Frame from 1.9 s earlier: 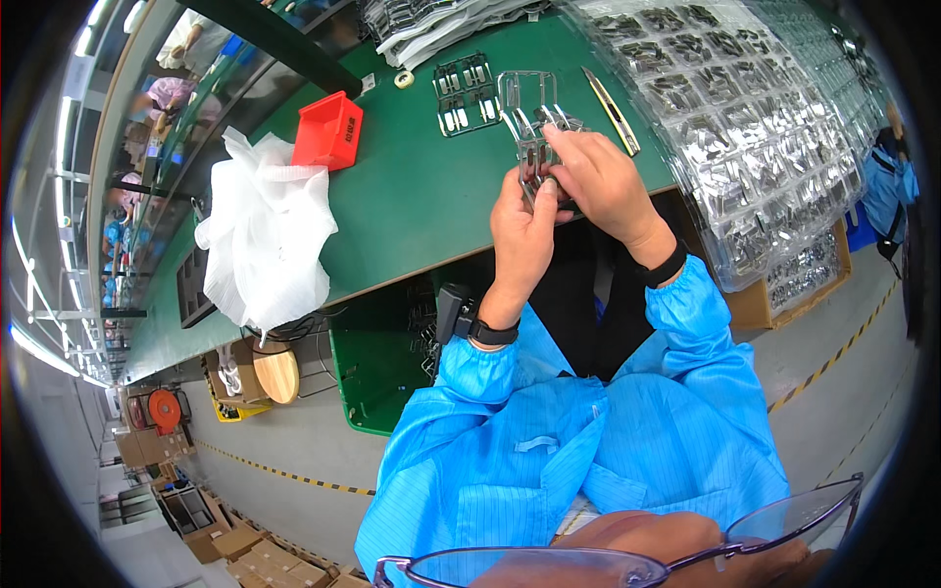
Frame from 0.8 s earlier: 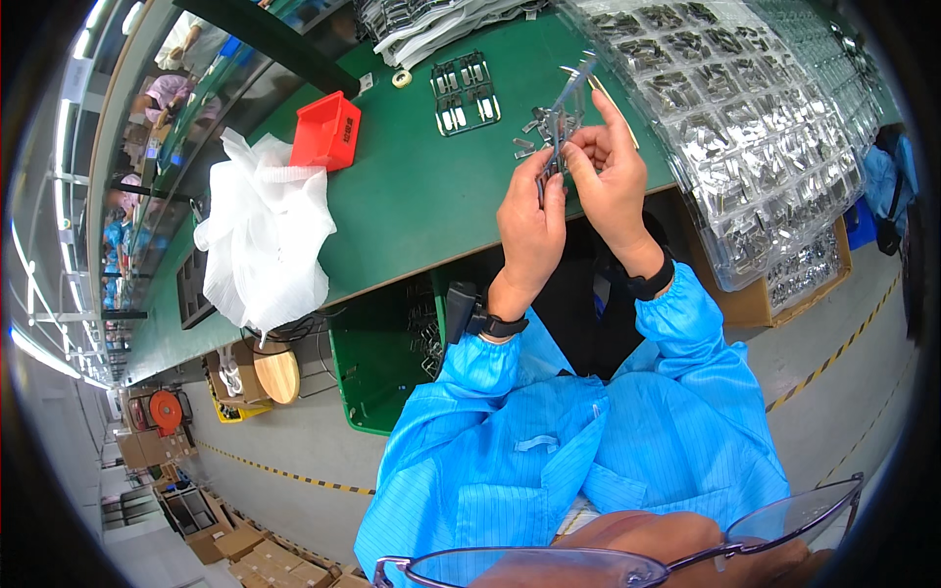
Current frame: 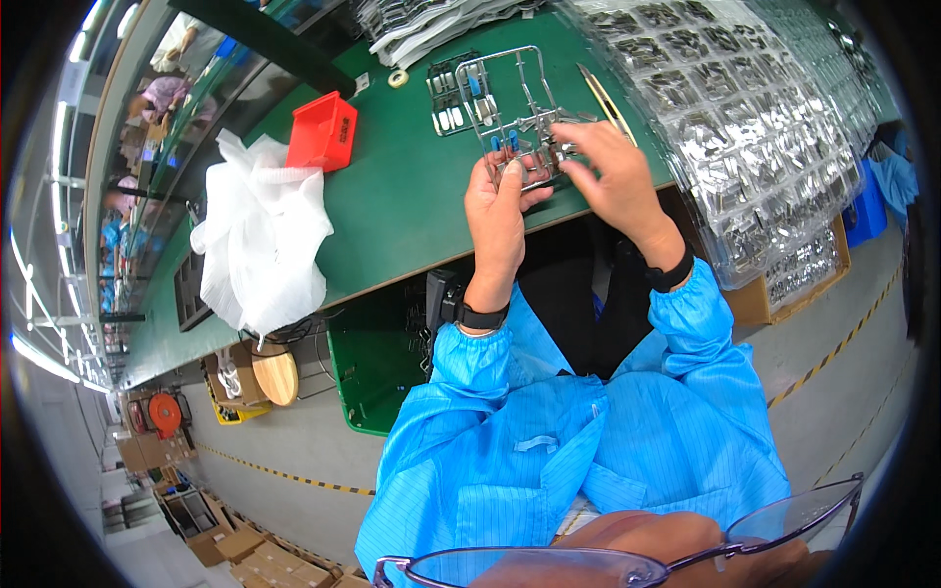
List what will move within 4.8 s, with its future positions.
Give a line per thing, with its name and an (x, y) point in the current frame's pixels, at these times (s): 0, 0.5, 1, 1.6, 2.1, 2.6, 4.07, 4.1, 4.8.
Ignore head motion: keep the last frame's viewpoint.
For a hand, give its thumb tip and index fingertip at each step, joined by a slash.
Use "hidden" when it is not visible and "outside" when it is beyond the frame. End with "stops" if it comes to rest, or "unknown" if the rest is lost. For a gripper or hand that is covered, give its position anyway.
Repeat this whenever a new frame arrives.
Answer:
silver plastic sprue frame: (513, 121) (521, 119) (510, 110) (545, 115) (507, 119) (494, 120) (449, 123) (451, 122) (532, 118)
left hand: (513, 162)/(514, 150) (509, 168)/(509, 154) (506, 162)/(505, 148) (524, 174)/(524, 149) (496, 161)/(507, 144) (492, 168)/(505, 157) (457, 156)/(459, 148) (458, 158)/(456, 150) (515, 183)/(515, 170)
right hand: (574, 159)/(563, 123) (552, 174)/(550, 146) (579, 147)/(577, 127) (554, 176)/(554, 166) (586, 132)/(589, 120) (539, 187)/(543, 155) (521, 156)/(524, 156) (519, 156)/(524, 156) (543, 184)/(536, 155)

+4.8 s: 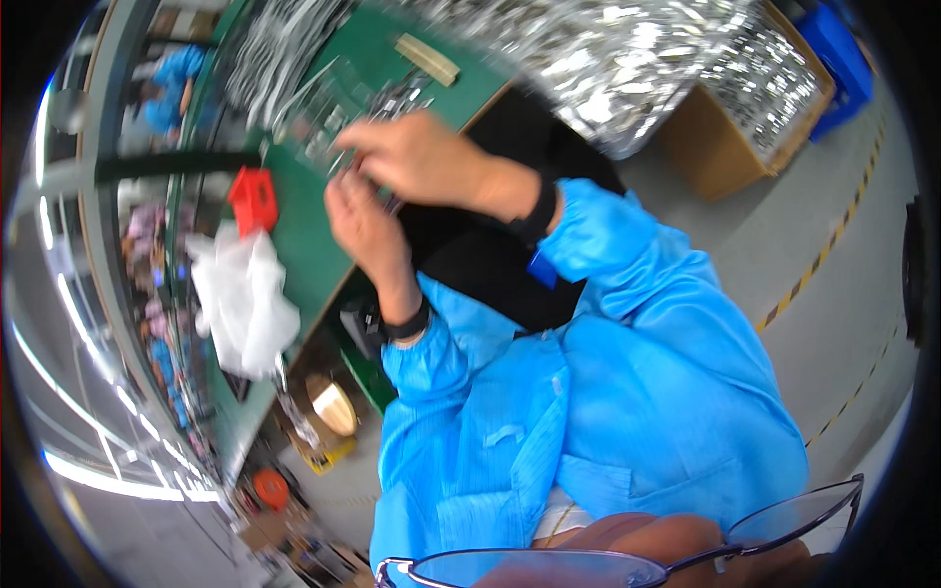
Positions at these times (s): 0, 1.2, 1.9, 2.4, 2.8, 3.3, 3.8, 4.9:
silver plastic sprue frame: (332, 121) (364, 155) (330, 148) (333, 157) (364, 183) (387, 161) (371, 159) (367, 136)
left hand: (351, 176)/(358, 163) (349, 160)/(340, 141) (357, 165)/(356, 153) (382, 164)/(366, 148) (310, 225)/(350, 182) (391, 189)/(404, 167) (359, 189)/(368, 170) (376, 169)/(385, 151)
right hand: (368, 165)/(345, 148) (366, 117)/(335, 103) (402, 83)/(395, 76) (394, 159)/(374, 122) (410, 142)/(382, 100) (418, 112)/(380, 87) (406, 130)/(392, 116) (396, 127)/(367, 87)

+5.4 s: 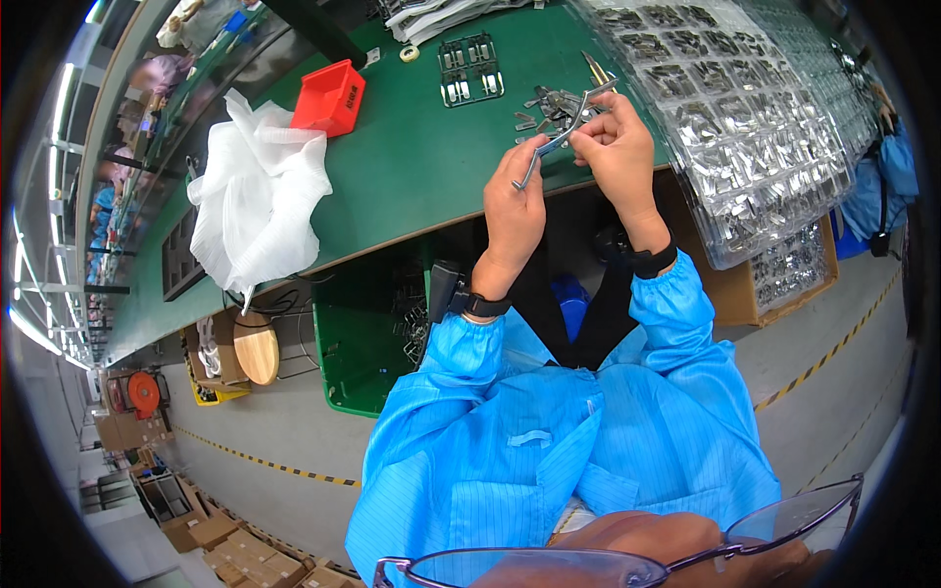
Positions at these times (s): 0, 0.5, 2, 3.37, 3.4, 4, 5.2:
silver plastic sprue frame: (562, 134) (512, 112) (510, 108) (393, 275) (389, 290) (409, 341) hidden
silver plastic sprue frame: (470, 71) (470, 71) (470, 71) (470, 71) (470, 71) (470, 71) (430, 119)
left hand: (538, 166)/(543, 142) (504, 146)/(518, 133) (499, 146)/(516, 123) (388, 306)/(388, 296) (383, 318)/(384, 312) (392, 342)/(390, 345) (454, 141)/(452, 127)
right hand: (572, 131)/(587, 98) (576, 116)/(580, 96) (532, 169)/(522, 136) (557, 128)/(556, 109) (553, 131)/(551, 111) (518, 98)/(510, 80) (518, 80)/(505, 65)

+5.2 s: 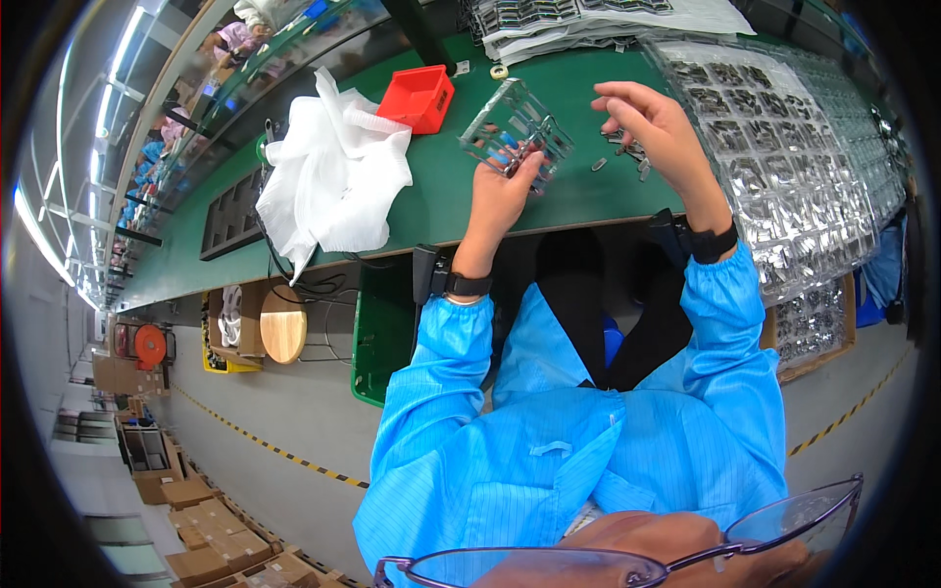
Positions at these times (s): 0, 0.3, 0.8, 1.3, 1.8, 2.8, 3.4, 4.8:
silver plastic sprue frame: (516, 135) (535, 151) (558, 144) (563, 139) (578, 134) (576, 145) (581, 150) (602, 139)
left hand: (538, 159)/(536, 146) (559, 176)/(562, 169) (568, 170)/(568, 168) (574, 166)/(579, 165) (585, 168)/(584, 165) (588, 174)/(589, 173) (587, 176)/(589, 175) (608, 165)/(609, 164)
right hand: (607, 114)/(595, 99) (596, 183)/(586, 156) (608, 187)/(601, 168) (614, 180)/(608, 149) (621, 177)/(624, 173) (621, 181)/(608, 151) (644, 144)/(645, 136) (634, 140)/(646, 101)

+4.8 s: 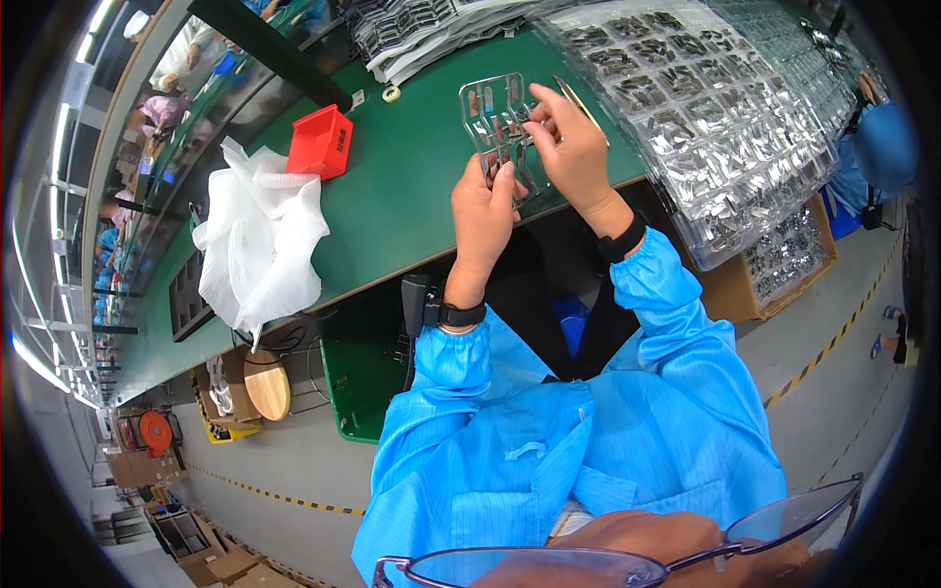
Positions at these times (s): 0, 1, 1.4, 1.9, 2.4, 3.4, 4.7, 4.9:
silver plastic sprue frame: (501, 137) (513, 156) (518, 167) (529, 166) (525, 166) (487, 159) (524, 138) (472, 140)
left hand: (509, 164)/(511, 161) (514, 178)/(516, 176) (520, 190)/(522, 190) (515, 179)/(522, 181) (513, 184)/(518, 184) (477, 172)/(490, 176) (505, 180)/(497, 163) (476, 170)/(474, 162)
right hand: (533, 129)/(535, 85) (533, 117)/(529, 84) (542, 118)/(536, 104) (541, 128)/(539, 110) (540, 151)/(519, 121) (543, 138)/(541, 117) (536, 149)/(538, 122) (548, 131)/(541, 129)

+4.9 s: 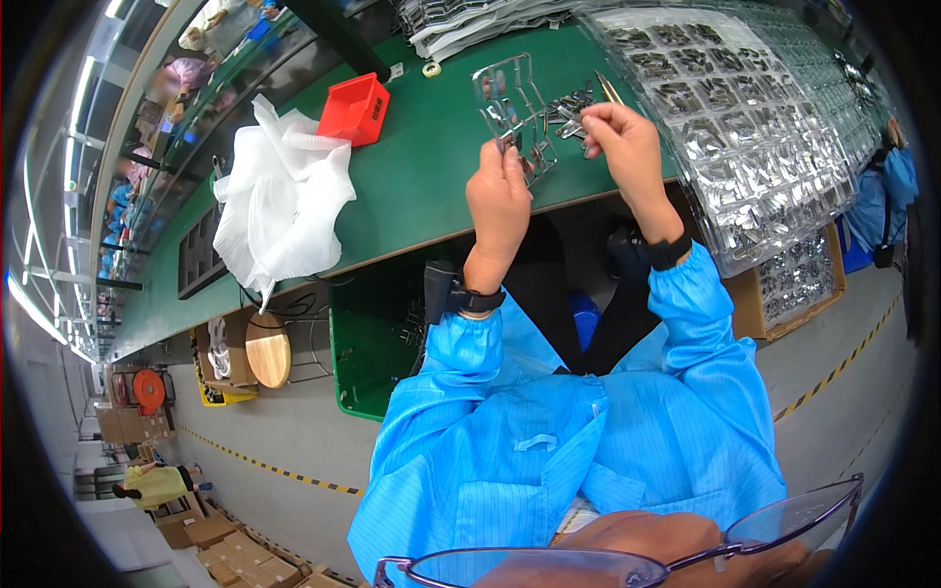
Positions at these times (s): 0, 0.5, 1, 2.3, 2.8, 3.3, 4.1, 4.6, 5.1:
silver plastic sprue frame: (513, 121) (514, 134) (514, 120) (518, 133) (515, 136) (514, 134) (576, 132) (522, 136) (554, 142)
left hand: (514, 150)/(512, 143) (509, 155)/(519, 154) (519, 155)/(526, 151) (508, 148)/(524, 155) (500, 150)/(514, 157) (504, 153)/(517, 160) (550, 171)/(547, 158) (510, 160)/(518, 161) (543, 181)/(539, 163)
right hand: (587, 123)/(581, 119) (548, 175)/(551, 162) (555, 177)/(557, 176) (546, 191)/(540, 185) (594, 127)/(586, 113) (584, 116)/(580, 100) (566, 164)/(559, 145) (591, 121)/(589, 108) (564, 137)/(560, 125)

